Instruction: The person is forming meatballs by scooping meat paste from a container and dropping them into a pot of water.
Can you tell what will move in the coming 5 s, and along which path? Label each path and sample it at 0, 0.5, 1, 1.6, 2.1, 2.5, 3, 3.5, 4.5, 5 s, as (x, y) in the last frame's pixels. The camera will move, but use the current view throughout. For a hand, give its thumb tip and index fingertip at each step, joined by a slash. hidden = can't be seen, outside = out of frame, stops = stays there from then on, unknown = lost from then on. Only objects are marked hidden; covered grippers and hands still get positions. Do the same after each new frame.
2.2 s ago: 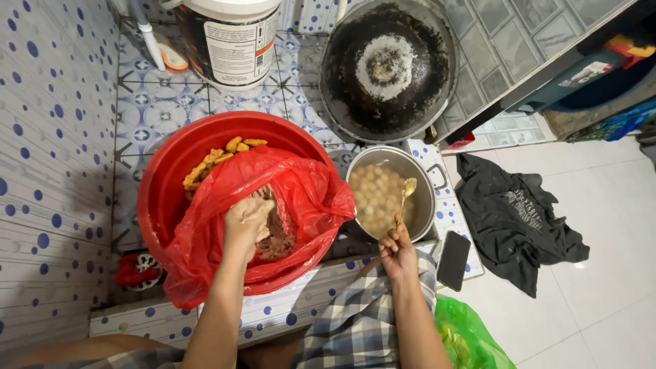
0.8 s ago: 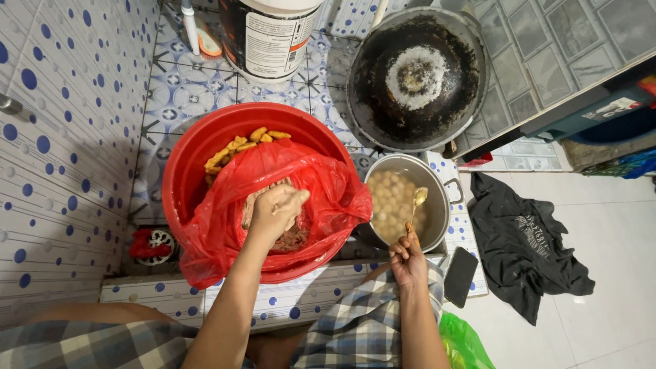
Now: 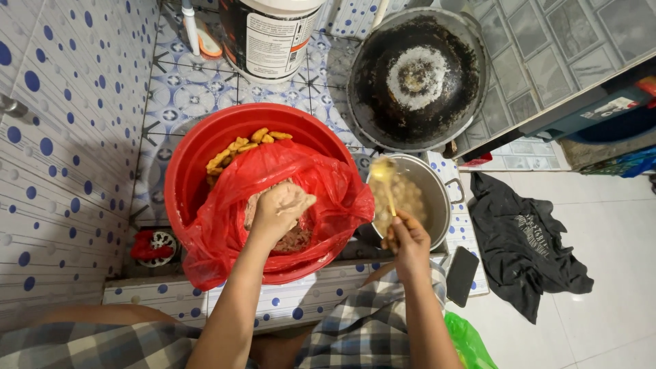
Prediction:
gold spoon: (386, 184) (317, 193) (309, 220) (404, 227) (401, 219) (407, 211) (409, 211) (419, 213) (415, 210) (410, 209)
handful of meat paste: (291, 203) (288, 210) (282, 220) (278, 228) (265, 215) (268, 214) (252, 222) (250, 232) (274, 219) (291, 223)
raw meatball: hidden (288, 201) (295, 215) (395, 221) hidden hidden hidden hidden hidden hidden
left hand: (308, 200)/(304, 196) (306, 212)/(301, 204) (293, 220)/(290, 220) (284, 227)/(284, 226) (272, 217)/(267, 214) (277, 226)/(277, 223) (257, 227)/(249, 223) (257, 253)/(246, 232) (274, 221)/(277, 216) (299, 211)/(291, 209)
right hand: (400, 219)/(397, 209) (350, 232)/(337, 216) (335, 242)/(327, 239) (418, 245)/(415, 241) (416, 236)/(411, 231) (417, 234)/(414, 227) (418, 235)/(415, 227) (424, 239)/(422, 232) (423, 236)/(418, 229) (419, 234)/(414, 227)

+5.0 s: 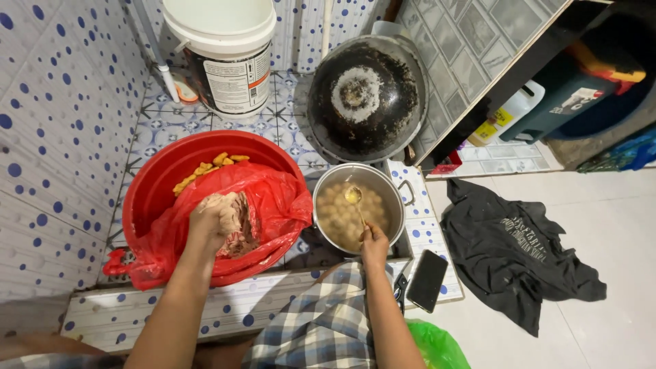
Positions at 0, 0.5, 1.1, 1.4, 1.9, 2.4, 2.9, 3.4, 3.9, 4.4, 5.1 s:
gold spoon: (358, 205) (354, 205) (358, 207) (360, 204) (373, 202) (286, 208) (286, 204) (279, 199) (242, 180) (236, 194) (345, 201)
handful of meat paste: (222, 213) (220, 208) (222, 162) (201, 130) (218, 215) (237, 205) (227, 205) (226, 206) (231, 205) (230, 216) (231, 234)
raw meatball: hidden hidden hidden hidden hidden hidden hidden (226, 193) (230, 198) (228, 199) (336, 193)
left hand: (229, 202)/(222, 201) (205, 177)/(214, 198) (252, 152)/(239, 149) (209, 67)/(192, 114) (219, 208)/(223, 203) (245, 199)/(248, 188) (241, 193)/(238, 194) (244, 206)/(234, 197) (247, 207)/(241, 198) (241, 213)/(237, 213) (227, 240)/(231, 235)
right hand: (368, 228)/(365, 222) (364, 226)/(360, 220) (367, 230)/(364, 225) (368, 231)/(366, 225) (377, 228)/(374, 223) (300, 233)/(296, 226) (299, 229)/(295, 222) (294, 224)/(289, 217) (264, 209)/(257, 191) (256, 219)/(249, 207) (354, 218)/(352, 214)

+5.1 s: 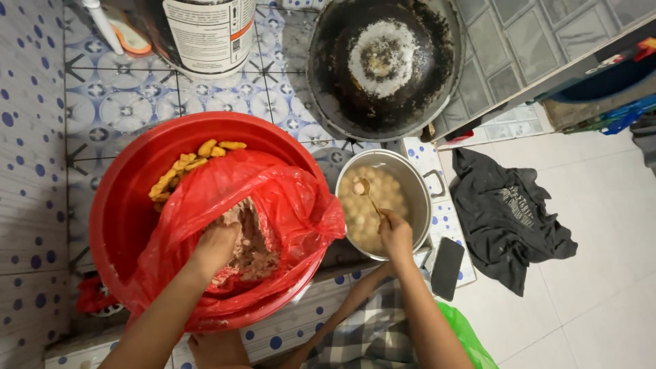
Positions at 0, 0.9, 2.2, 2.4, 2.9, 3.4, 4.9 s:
gold spoon: (370, 198) (371, 206) (307, 212) (307, 212) (305, 214) (306, 215) (263, 238)
handful of meat paste: (232, 236) (242, 247) stops
left hand: (228, 243)/(231, 235) (246, 241)/(250, 235) (260, 235)/(254, 230) (257, 230)/(240, 231) (261, 242)/(256, 232) (263, 236)/(258, 229) (259, 241)/(259, 235)
right hand: (382, 219)/(379, 213) (383, 224)/(379, 218) (331, 243)/(324, 232) (331, 243)/(324, 233) (329, 244)/(321, 233) (330, 245)/(323, 234) (294, 271)/(285, 257)

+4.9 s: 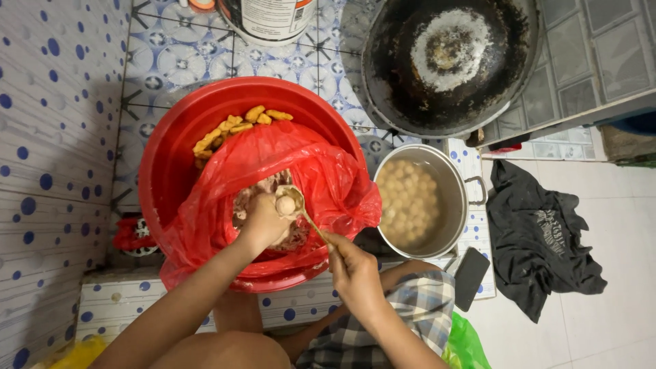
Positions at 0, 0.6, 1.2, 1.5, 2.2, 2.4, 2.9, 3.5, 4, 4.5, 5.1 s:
gold spoon: (304, 212) (408, 202) (362, 197) (307, 243) (420, 186) (500, 206) (300, 217) (368, 180) (363, 182) stops
handful of meat paste: (281, 217) (276, 210) (283, 215) (289, 211) (267, 206) (272, 206) (273, 211) (284, 212) stops
raw meatball: (286, 205) (396, 187) hidden hidden hidden hidden hidden hidden hidden hidden hidden
left hand: (294, 214)/(294, 209) (279, 212)/(279, 215) (306, 201)/(276, 211) (298, 206)/(298, 198) (281, 198)/(278, 191) (286, 199)/(270, 203) (295, 208)/(291, 205) (304, 208)/(299, 208) (305, 220)/(281, 211) (300, 223)/(294, 205) (303, 213)/(303, 195)
right hand: (330, 251)/(324, 235) (421, 231)/(417, 224) (386, 236)/(381, 230) (331, 257)/(321, 252) (432, 229)/(429, 233) (486, 235)/(489, 226) (342, 253)/(331, 236) (389, 225)/(383, 210) (384, 226)/(378, 211) stops

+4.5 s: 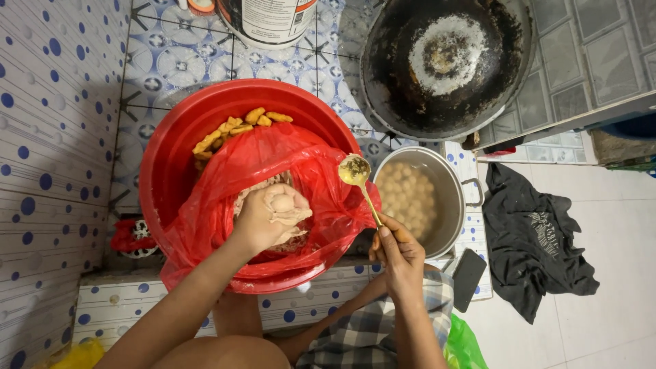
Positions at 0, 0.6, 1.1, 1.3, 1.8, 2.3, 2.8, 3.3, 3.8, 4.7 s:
gold spoon: (362, 184) (361, 184) (359, 182) (356, 182) (326, 192) (328, 195) (313, 206) (342, 215) (403, 211) (323, 240)
handful of meat paste: (286, 213) (284, 209) (286, 209) (286, 209) (286, 215) (291, 212) (287, 219) (280, 212) (282, 212) (300, 221)
raw meatball: hidden hidden hidden hidden (285, 203) (286, 203) (286, 202) (327, 203) (392, 209) hidden
left hand: (303, 224)/(297, 206) (307, 213)/(307, 196) (305, 215)/(279, 212) (303, 210)/(303, 207) (297, 223)/(298, 202) (314, 220)/(308, 204) (302, 215)/(304, 208) (284, 217)/(286, 212) (290, 217)/(283, 217) (321, 226)/(320, 213)
right hand: (384, 228)/(378, 213) (384, 228)/(379, 212) (383, 227)/(376, 211) (383, 228)/(376, 211) (363, 244)/(355, 221) (363, 245)/(357, 224) (344, 253)/(336, 227) (373, 246)/(366, 245) (415, 236)/(411, 227) (347, 254)/(336, 249)

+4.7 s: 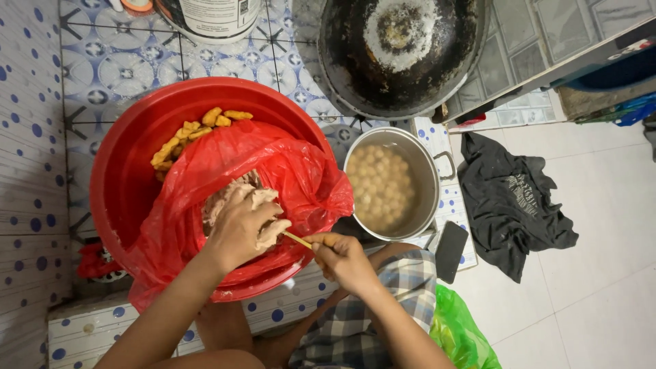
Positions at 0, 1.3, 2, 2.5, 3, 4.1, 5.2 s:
gold spoon: (291, 236) (302, 216) (301, 213) (300, 212) (304, 210) (266, 213) (376, 184)
handful of meat paste: (263, 220) (248, 211) (247, 212) (240, 212) (241, 213) (246, 222) (246, 218)
left hand: (286, 222)/(283, 210) (267, 220)/(266, 205) (267, 220)/(268, 209) (261, 205)/(261, 213) (267, 210)/(253, 218) (265, 216)/(256, 211) (257, 216)/(244, 222)
right hand: (316, 247)/(306, 243) (333, 240)/(323, 233) (332, 239)/(322, 230) (332, 238)/(321, 230) (334, 236)/(323, 229) (302, 252)/(291, 235) (389, 212)/(385, 203)

